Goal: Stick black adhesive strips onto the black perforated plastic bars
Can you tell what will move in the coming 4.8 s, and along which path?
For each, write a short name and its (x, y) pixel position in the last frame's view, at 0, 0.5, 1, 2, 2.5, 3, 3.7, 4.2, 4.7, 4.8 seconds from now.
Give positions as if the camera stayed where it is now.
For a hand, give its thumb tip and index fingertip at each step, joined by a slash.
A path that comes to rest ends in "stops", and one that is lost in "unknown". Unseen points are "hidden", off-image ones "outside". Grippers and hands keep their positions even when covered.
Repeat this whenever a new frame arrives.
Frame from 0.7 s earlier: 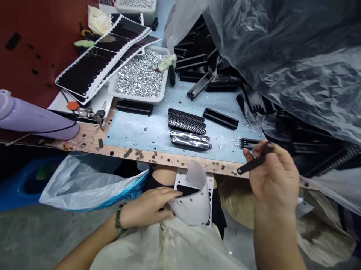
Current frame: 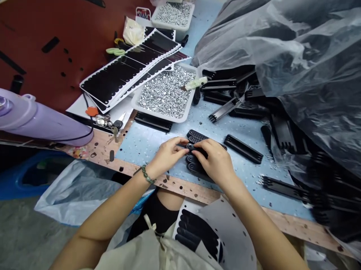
white backing sheet, nearly used up: (227, 229) (227, 229) (227, 229) (227, 229) outside outside outside stops
white sheet with several black strips: (196, 229) (196, 229) (196, 229) (196, 229) (196, 229) (196, 229) (198, 231) (181, 237) (189, 209) (189, 213)
black adhesive strip: (195, 149) (195, 152) (201, 156) (204, 153) (206, 154) (206, 154) (206, 154) hidden hidden hidden
black perforated plastic bar: (203, 154) (202, 156) (202, 158) (204, 155) (206, 155) (206, 155) (206, 155) (205, 160) stops
left hand: (188, 150)/(190, 143) (191, 150)/(193, 148) (194, 155)/(192, 154) (196, 153)/(191, 152) unknown
right hand: (194, 150)/(194, 148) (197, 155)/(197, 151) (216, 156)/(212, 157) (242, 251)/(243, 205) outside unknown

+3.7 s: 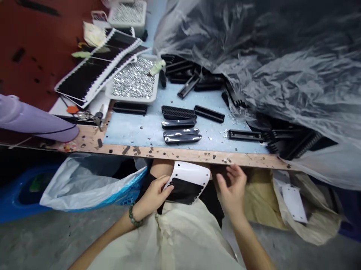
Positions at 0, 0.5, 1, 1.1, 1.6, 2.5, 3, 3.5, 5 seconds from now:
white sheet with several black strips: (187, 184) (170, 184) (175, 167) (175, 169) (180, 163) (177, 170) stops
black adhesive strip: hidden hidden hidden hidden (177, 170) (178, 116) (170, 117) (172, 117) (179, 119)
left hand: (175, 184)/(176, 185) (146, 184)/(152, 184) (157, 165)/(158, 165) (160, 165)/(161, 166) (171, 173)/(174, 174) (165, 117)/(169, 115) (166, 117)/(171, 113) (167, 113)/(171, 114) (168, 115)/(168, 118)
right hand: (217, 175)/(226, 164) (174, 141)/(168, 118) (182, 137)/(172, 127) (186, 150)/(176, 143) (182, 172)/(176, 169) (185, 117)/(184, 115) (170, 113)/(168, 113) (169, 115)/(169, 115) (188, 116)/(193, 113)

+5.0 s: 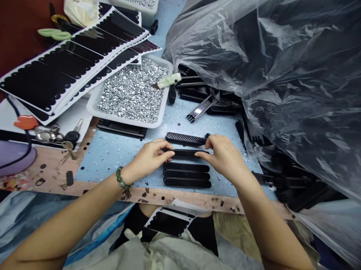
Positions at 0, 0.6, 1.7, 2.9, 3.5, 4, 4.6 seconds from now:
white sheet with several black strips: (174, 219) (173, 221) (171, 220) (165, 225) stops
black adhesive strip: hidden hidden (169, 217) (166, 141) (184, 146) stops
black perforated plastic bar: (187, 140) (187, 140) (187, 140) hidden (185, 148) (184, 148) (185, 144)
left hand: (175, 154)/(173, 153) (153, 233)/(154, 215) (154, 237)/(157, 228) (168, 145)/(173, 140) (174, 146)/(174, 147) (174, 148)/(174, 149) (175, 143)/(173, 144)
right hand: (197, 152)/(204, 151) (190, 157)/(187, 150) (171, 237)/(163, 231) (170, 145)/(169, 144) (195, 147)/(194, 149) (193, 147)/(193, 145) (201, 151)/(198, 141)

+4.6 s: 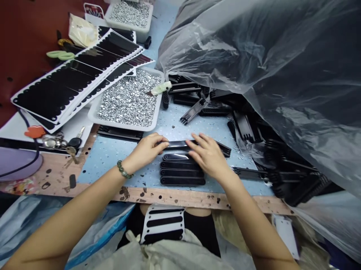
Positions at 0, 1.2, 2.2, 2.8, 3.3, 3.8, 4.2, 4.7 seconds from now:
black adhesive strip: (179, 144) (180, 144) (163, 232) (215, 239) (215, 216) (176, 196) (173, 196) (175, 201)
black perforated plastic bar: (180, 146) (181, 145) (158, 240) (154, 217) (176, 196) stops
left hand: (169, 143)/(169, 145) (167, 152)/(167, 136) (165, 224)/(169, 185) (136, 209)/(132, 193) (160, 204)/(161, 191) stops
right hand: (194, 150)/(191, 141) (194, 151)/(189, 142) (180, 223)/(176, 223) (246, 244)/(243, 245) (238, 212)/(245, 208) (198, 199)/(198, 193) (194, 196)/(195, 190) (198, 197)/(198, 192)

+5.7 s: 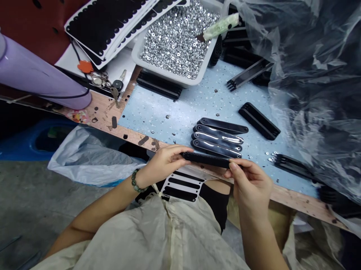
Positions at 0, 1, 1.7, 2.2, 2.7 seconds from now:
black adhesive strip: (206, 158) (206, 159) (209, 158) (217, 159) hidden
black perforated plastic bar: (206, 160) (206, 161) (208, 160) (216, 160) (216, 155)
left hand: (189, 161)/(194, 152) (191, 158)/(193, 155) (193, 157)/(193, 154) (185, 143)/(186, 128) (229, 129)/(210, 92)
right hand: (230, 165)/(232, 160) (224, 166)/(224, 164) (223, 175)/(223, 164) (248, 132)/(245, 118) (229, 157)/(238, 137)

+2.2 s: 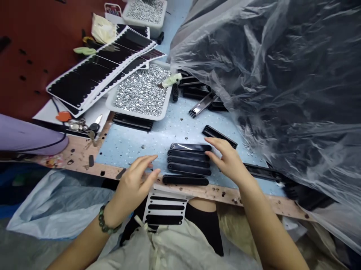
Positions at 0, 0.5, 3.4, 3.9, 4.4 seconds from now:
white sheet with several black strips: (166, 208) (166, 208) (163, 209) (142, 226) (204, 221)
black perforated plastic bar: (186, 180) (174, 179) hidden hidden hidden
black perforated plastic bar: (191, 147) (176, 157) hidden hidden hidden
black perforated plastic bar: (188, 155) (180, 162) hidden hidden hidden
black plastic bar with glossy strip: (188, 162) (179, 168) hidden hidden hidden
black plastic bar with glossy strip: (189, 170) (178, 173) hidden hidden hidden
left hand: (156, 170)/(157, 156) (178, 157)/(163, 130) (104, 218)/(111, 214) unknown
right hand: (208, 150)/(203, 139) (189, 177)/(190, 160) (175, 210)/(177, 202) (167, 211)/(173, 217) (233, 199)/(222, 194)

